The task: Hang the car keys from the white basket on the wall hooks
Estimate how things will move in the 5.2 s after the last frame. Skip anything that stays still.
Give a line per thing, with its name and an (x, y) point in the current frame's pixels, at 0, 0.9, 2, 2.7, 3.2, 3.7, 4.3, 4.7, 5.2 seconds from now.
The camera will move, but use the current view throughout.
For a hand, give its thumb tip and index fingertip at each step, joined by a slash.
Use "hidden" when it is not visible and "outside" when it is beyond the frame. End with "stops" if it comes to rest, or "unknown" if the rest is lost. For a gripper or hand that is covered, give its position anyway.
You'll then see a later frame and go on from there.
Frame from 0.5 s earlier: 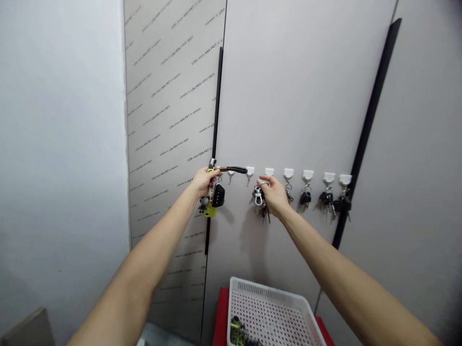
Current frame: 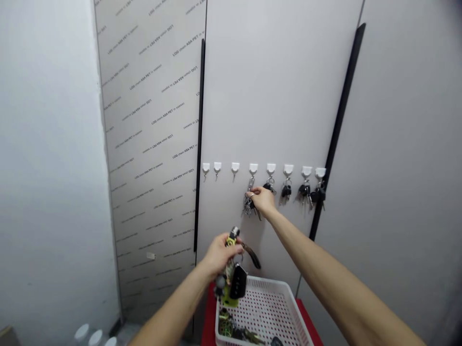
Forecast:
key bunch with neon green tag and lanyard: (227, 279) (251, 322) (246, 298) stops
black car fob with leather strap: (240, 277) (255, 328) hidden (252, 325) stops
black keys on silver clip: (252, 205) (275, 315) (289, 334) hidden hidden hidden hidden hidden hidden
keys on silver clip with black ring: (250, 190) (270, 306) (293, 341) hidden hidden hidden hidden hidden hidden
small bunch of black-headed keys: (269, 187) (269, 187) (269, 187) (275, 179) (271, 173) (287, 174) (274, 287) hidden hidden
small bunch of black car keys: (287, 191) (287, 191) (287, 191) (292, 182) (277, 196) hidden hidden hidden hidden
bunch of black and silver keys: (305, 192) (305, 192) (305, 192) (305, 192) (305, 192) (305, 192) (305, 192) (305, 192) (310, 175)
bunch of black fobs and keys: (318, 196) (318, 196) (318, 196) (318, 196) (318, 196) (318, 196) (322, 194) (317, 195) (327, 176)
left hand: (242, 250)/(241, 244) (255, 304)/(260, 300) (282, 320)/(284, 307) (272, 181)/(275, 186) (265, 172)/(267, 176) (284, 167)/(285, 174) (272, 279)/(267, 286) (272, 307)/(267, 309) (269, 308)/(265, 310)
right hand: (249, 194)/(250, 194) (280, 302)/(273, 301) (292, 327)/(280, 322) (295, 182)/(294, 184) (282, 200)/(278, 200) unknown

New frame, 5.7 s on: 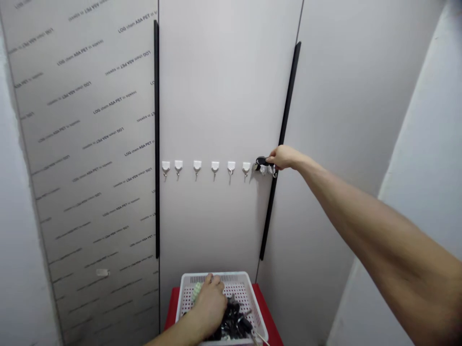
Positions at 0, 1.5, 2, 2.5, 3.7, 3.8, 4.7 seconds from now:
key bunch with neon green tag and lanyard: (197, 291) (197, 291) (197, 291) (197, 291) (196, 304) (198, 299) (202, 280)

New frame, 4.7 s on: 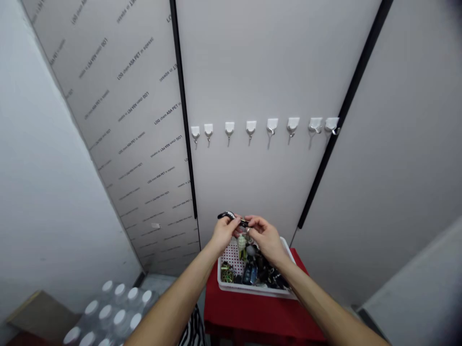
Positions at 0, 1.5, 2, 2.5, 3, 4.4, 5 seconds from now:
key bunch with neon green tag and lanyard: (243, 240) (204, 189) (199, 189) stops
black car fob with leather strap: (250, 273) (250, 273) (250, 273) (249, 266) (240, 262) (212, 178) (210, 180)
left hand: (241, 219)/(242, 219) (197, 162)/(198, 162) (229, 234)/(232, 227) (246, 250)/(249, 254) (244, 238)/(244, 243) (209, 156)/(214, 160) (206, 176)/(203, 170)
right hand: (248, 230)/(251, 228) (196, 150)/(197, 152) (250, 243)/(246, 241) (257, 253)/(252, 250) (252, 238)/(244, 241) (208, 144)/(210, 144) (220, 172)/(220, 169)

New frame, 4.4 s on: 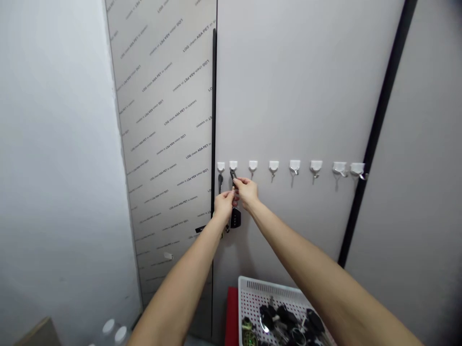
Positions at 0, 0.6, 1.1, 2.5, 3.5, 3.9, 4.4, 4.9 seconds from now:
left hand: (235, 191)/(239, 195) (230, 210)/(226, 203) (266, 321)/(268, 309) (263, 294)/(262, 293) (268, 311)/(272, 309) (289, 336)/(289, 335) (276, 314)/(279, 318) (280, 321)/(281, 308)
right hand: (234, 180)/(236, 180) (245, 207)/(244, 205) (295, 330)/(289, 324) (278, 310)/(270, 300) (300, 323)/(297, 325) (299, 332)/(293, 326) (300, 304)/(298, 302) (299, 289)/(300, 292)

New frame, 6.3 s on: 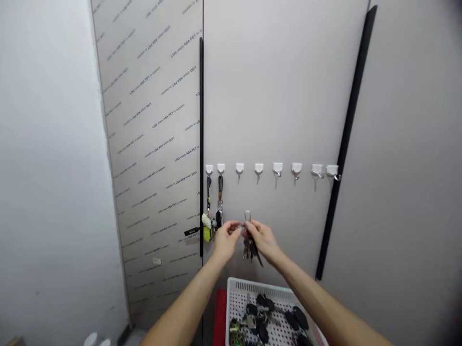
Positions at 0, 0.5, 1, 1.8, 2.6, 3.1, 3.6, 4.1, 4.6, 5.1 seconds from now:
black keys on silver clip: (250, 242) (241, 198) (237, 201) stops
keys on silver clip with black ring: hidden hidden hidden hidden (277, 307) (266, 300) (266, 298) (262, 281) (259, 196) (256, 198)
left hand: (241, 231)/(241, 225) (240, 207)/(239, 198) (237, 228)/(236, 218) (256, 327)/(259, 315) (268, 318)/(267, 301) (261, 297)/(264, 292) (268, 280)/(271, 278) (261, 260)/(261, 254) (256, 212)/(258, 204) (259, 228)/(262, 219)
right hand: (245, 223)/(243, 233) (236, 181)/(235, 189) (250, 213)/(247, 212) (311, 339)/(298, 328) (288, 309)/(280, 296) (280, 306)/(271, 291) (276, 291)/(266, 286) (263, 268)/(261, 276) (259, 183)/(259, 186) (262, 193)/(261, 192)

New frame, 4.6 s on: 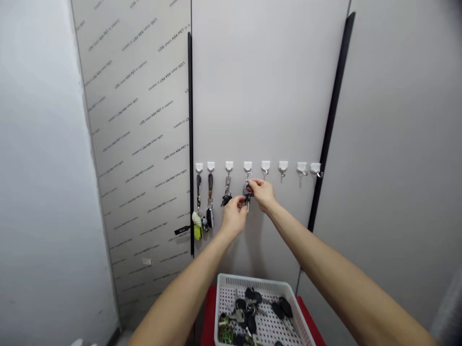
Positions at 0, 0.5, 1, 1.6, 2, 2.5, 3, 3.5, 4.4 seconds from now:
small bunch of black-headed keys: hidden hidden hidden hidden (267, 310) (261, 308) (262, 297) (268, 239) (265, 190)
left hand: (244, 209)/(246, 201) (247, 224)/(250, 216) (239, 308)/(243, 301) (240, 325)/(243, 315) (236, 312)/(243, 313) (242, 302)/(247, 297) (257, 301)/(261, 299) (258, 243)/(261, 235) (252, 225)/(256, 217)
right hand: (247, 180)/(247, 184) (250, 191)/(249, 189) (258, 309)/(251, 301) (259, 312)/(253, 313) (267, 299)/(266, 301) (264, 295)/(265, 300) (263, 283)/(264, 288) (270, 228)/(272, 229) (274, 186)/(271, 183)

